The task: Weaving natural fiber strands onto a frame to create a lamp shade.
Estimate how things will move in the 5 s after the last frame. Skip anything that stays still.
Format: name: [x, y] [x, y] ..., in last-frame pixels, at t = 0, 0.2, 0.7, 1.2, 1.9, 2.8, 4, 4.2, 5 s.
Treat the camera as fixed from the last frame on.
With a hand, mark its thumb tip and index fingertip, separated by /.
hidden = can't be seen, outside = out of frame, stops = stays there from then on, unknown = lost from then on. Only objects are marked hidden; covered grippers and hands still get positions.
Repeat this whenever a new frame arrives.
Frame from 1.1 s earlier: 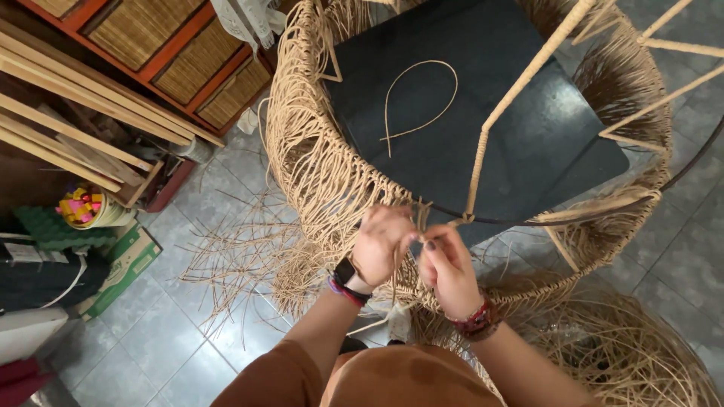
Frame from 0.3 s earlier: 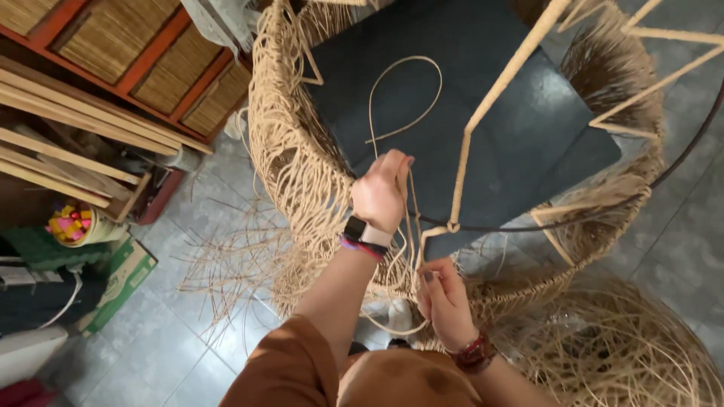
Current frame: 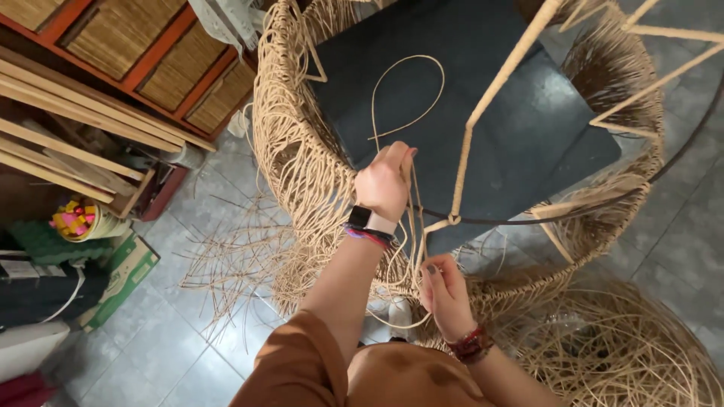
tan fiber strand: [416, 217] [409, 236] [388, 253] [349, 236] hidden hidden hidden hidden hidden
left hand: [410, 153]/[407, 160] [390, 219]/[398, 211] [407, 236]/[414, 255] [328, 291]/[319, 264] outside outside outside outside outside
right hand: [430, 268]/[423, 272] [419, 274]/[405, 276] [427, 256]/[426, 247] [409, 212]/[408, 200] outside outside outside outside outside

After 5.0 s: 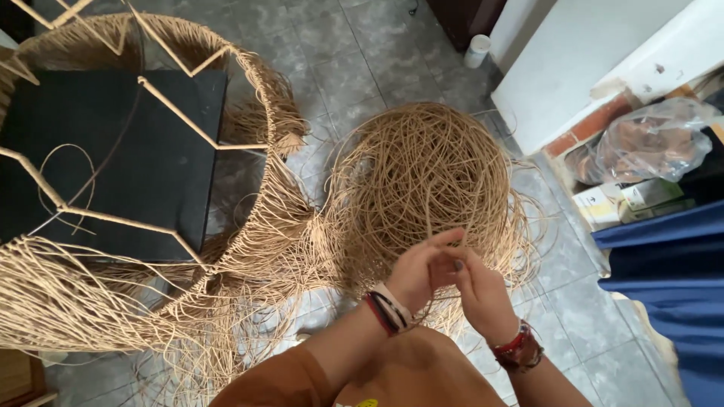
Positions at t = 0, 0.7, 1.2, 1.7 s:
tan fiber strand: [443, 246] [453, 278] [456, 234] [417, 238]
left hand: [446, 243]/[463, 232] [408, 227]/[427, 237] [406, 252]/[421, 263] [421, 218]/[437, 238]
right hand: [458, 267]/[446, 264] [457, 281]/[443, 288] [507, 225]/[495, 216] [425, 280]/[427, 286]

